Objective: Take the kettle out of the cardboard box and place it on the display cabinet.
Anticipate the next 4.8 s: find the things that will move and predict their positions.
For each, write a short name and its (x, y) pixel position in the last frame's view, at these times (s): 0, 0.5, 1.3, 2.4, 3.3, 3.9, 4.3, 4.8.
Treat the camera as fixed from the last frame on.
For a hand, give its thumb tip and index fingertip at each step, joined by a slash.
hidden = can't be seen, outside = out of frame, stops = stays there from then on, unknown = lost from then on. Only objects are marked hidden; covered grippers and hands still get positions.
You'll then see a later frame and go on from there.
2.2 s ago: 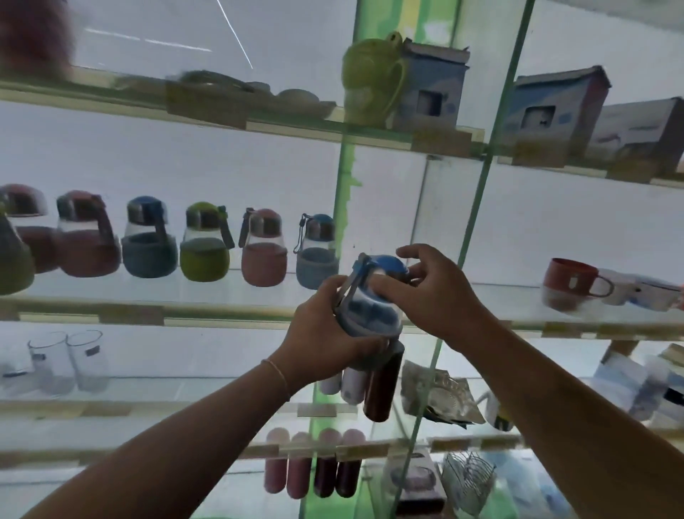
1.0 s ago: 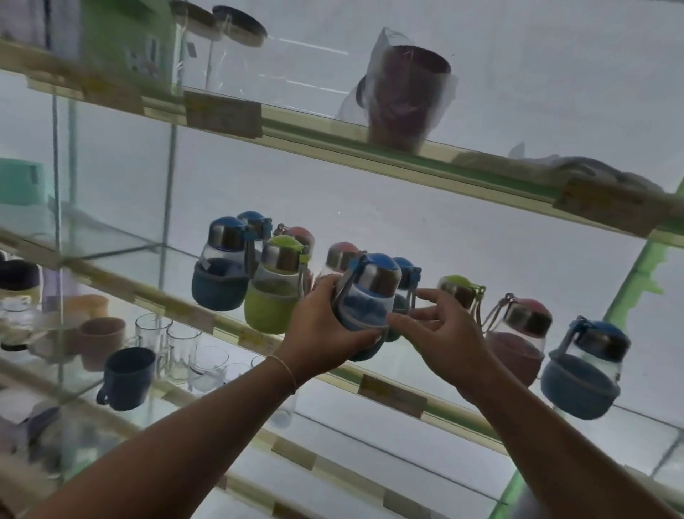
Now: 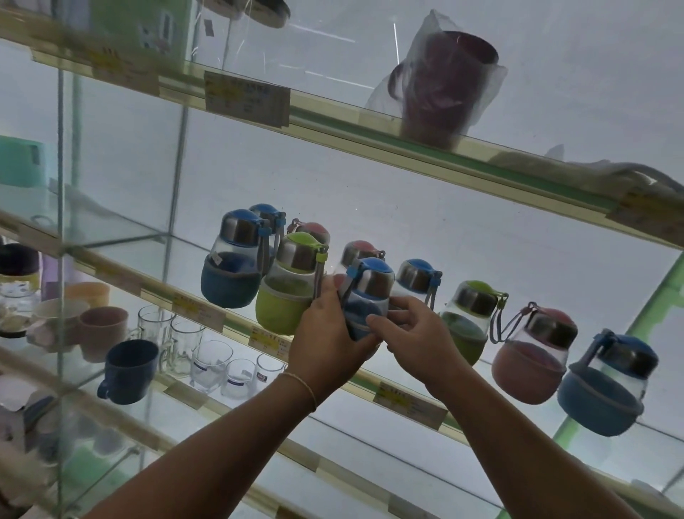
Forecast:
left hand: (389, 324)/(351, 270) (398, 341)/(346, 281) outside/(679, 436) outside outside outside outside outside
right hand: (371, 315)/(382, 299) (429, 345)/(440, 324) outside outside outside outside outside outside

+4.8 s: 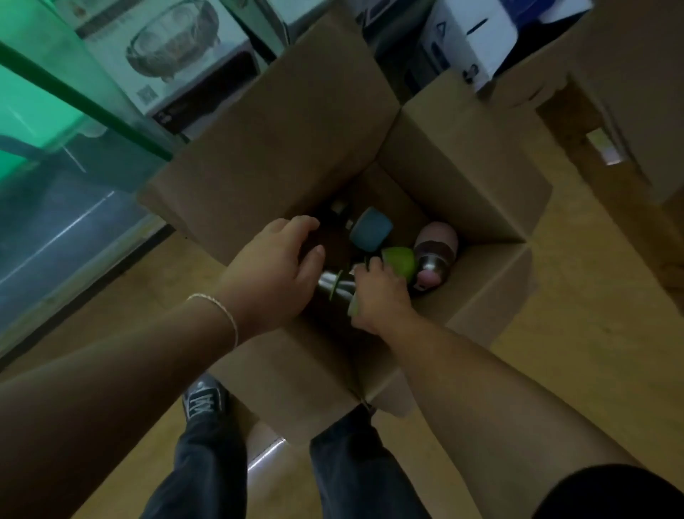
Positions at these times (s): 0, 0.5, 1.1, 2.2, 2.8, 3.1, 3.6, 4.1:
glass bottle with green sleeve and lid: (348, 289) (407, 317) hidden hidden hidden hidden hidden hidden
right hand: (354, 317)/(360, 270) (366, 372)/(447, 294) unknown

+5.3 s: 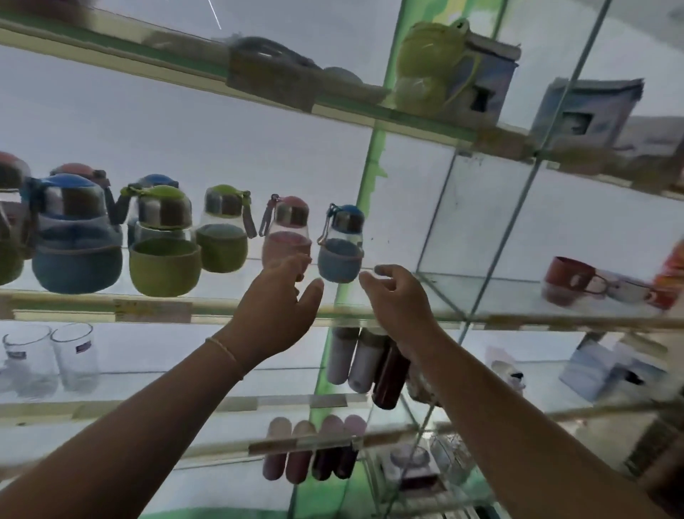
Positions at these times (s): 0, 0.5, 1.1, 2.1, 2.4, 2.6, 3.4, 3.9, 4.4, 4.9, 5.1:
glass bottle with pink sleeve and lid: hidden hidden outside outside outside outside outside outside outside (542, 489) (562, 460)
left hand: (321, 275)/(313, 258) (482, 347)/(468, 326) (520, 450)/(513, 438) outside outside outside outside outside outside (524, 503)/(527, 460) (553, 501)/(543, 416)
right hand: (364, 270)/(371, 268) (527, 344)/(528, 342) (562, 468)/(564, 469) outside outside outside outside outside outside (572, 493)/(563, 472) (586, 458)/(572, 434)

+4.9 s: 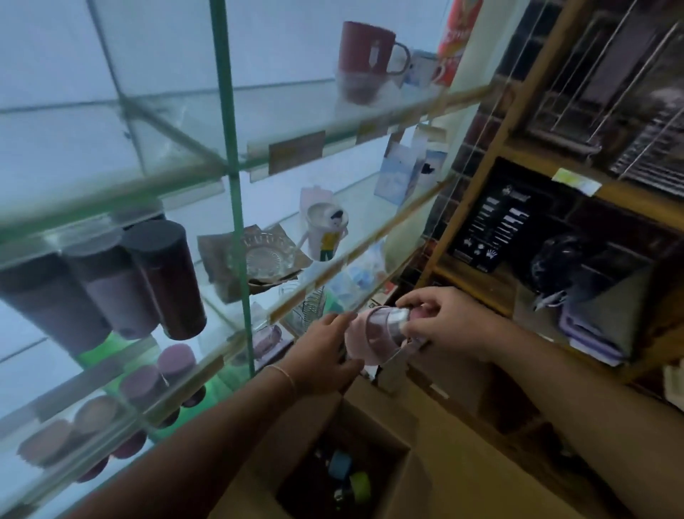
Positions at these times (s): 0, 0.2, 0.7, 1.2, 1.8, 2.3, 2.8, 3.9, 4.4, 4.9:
glass bottle with pink sleeve and lid: (379, 333) (394, 308) (416, 243) (148, 150) hidden hidden hidden outside outside outside
left hand: (366, 359)/(360, 309) (394, 361)/(367, 262) (448, 317)/(376, 185) (250, 281)/outside unknown
right hand: (406, 328)/(395, 306) (420, 301)/(401, 275) (492, 201)/(446, 165) (390, 225)/(364, 207) outside unknown

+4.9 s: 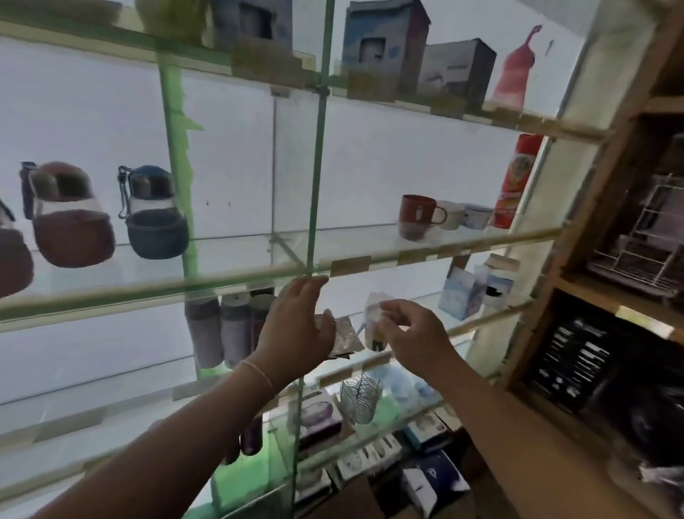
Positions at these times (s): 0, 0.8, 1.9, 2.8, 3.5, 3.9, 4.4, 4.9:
glass bottle with blue sleeve and white sticker: hidden outside outside outside outside (408, 515) (421, 420) (407, 324)
left hand: (327, 312)/(324, 277) (374, 398)/(379, 383) outside/(377, 517) outside outside (376, 487)/(375, 477) (393, 405)/(391, 396) (386, 321)/(379, 317)
right hand: (384, 318)/(377, 307) (435, 426)/(430, 421) outside outside outside outside (406, 441)/(431, 426) (400, 358)/(421, 329)

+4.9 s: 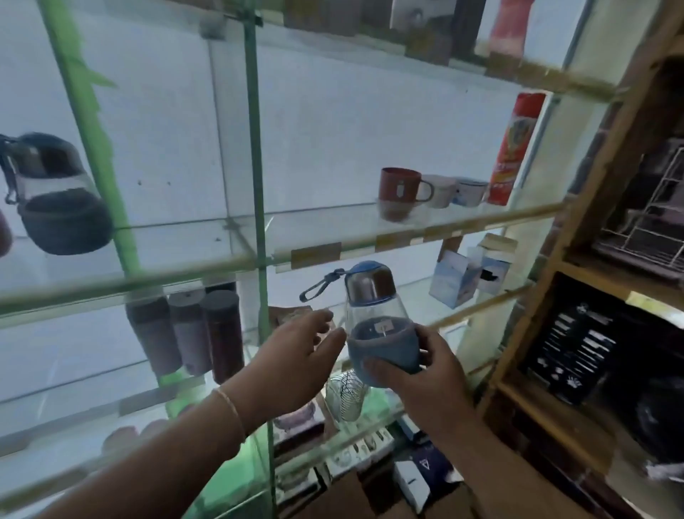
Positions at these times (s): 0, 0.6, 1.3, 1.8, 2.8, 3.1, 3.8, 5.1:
glass bottle with blue sleeve and white sticker: (378, 324) (225, 224) outside outside outside outside outside hidden
left hand: (347, 326)/(341, 318) (161, 233)/(162, 223) outside outside outside outside (259, 279)/(254, 248) (378, 390)/(375, 381)
right hand: (367, 369)/(394, 331) (205, 276)/(239, 227) outside outside outside outside/(58, 213) (319, 287)/(318, 297) (420, 412)/(420, 415)

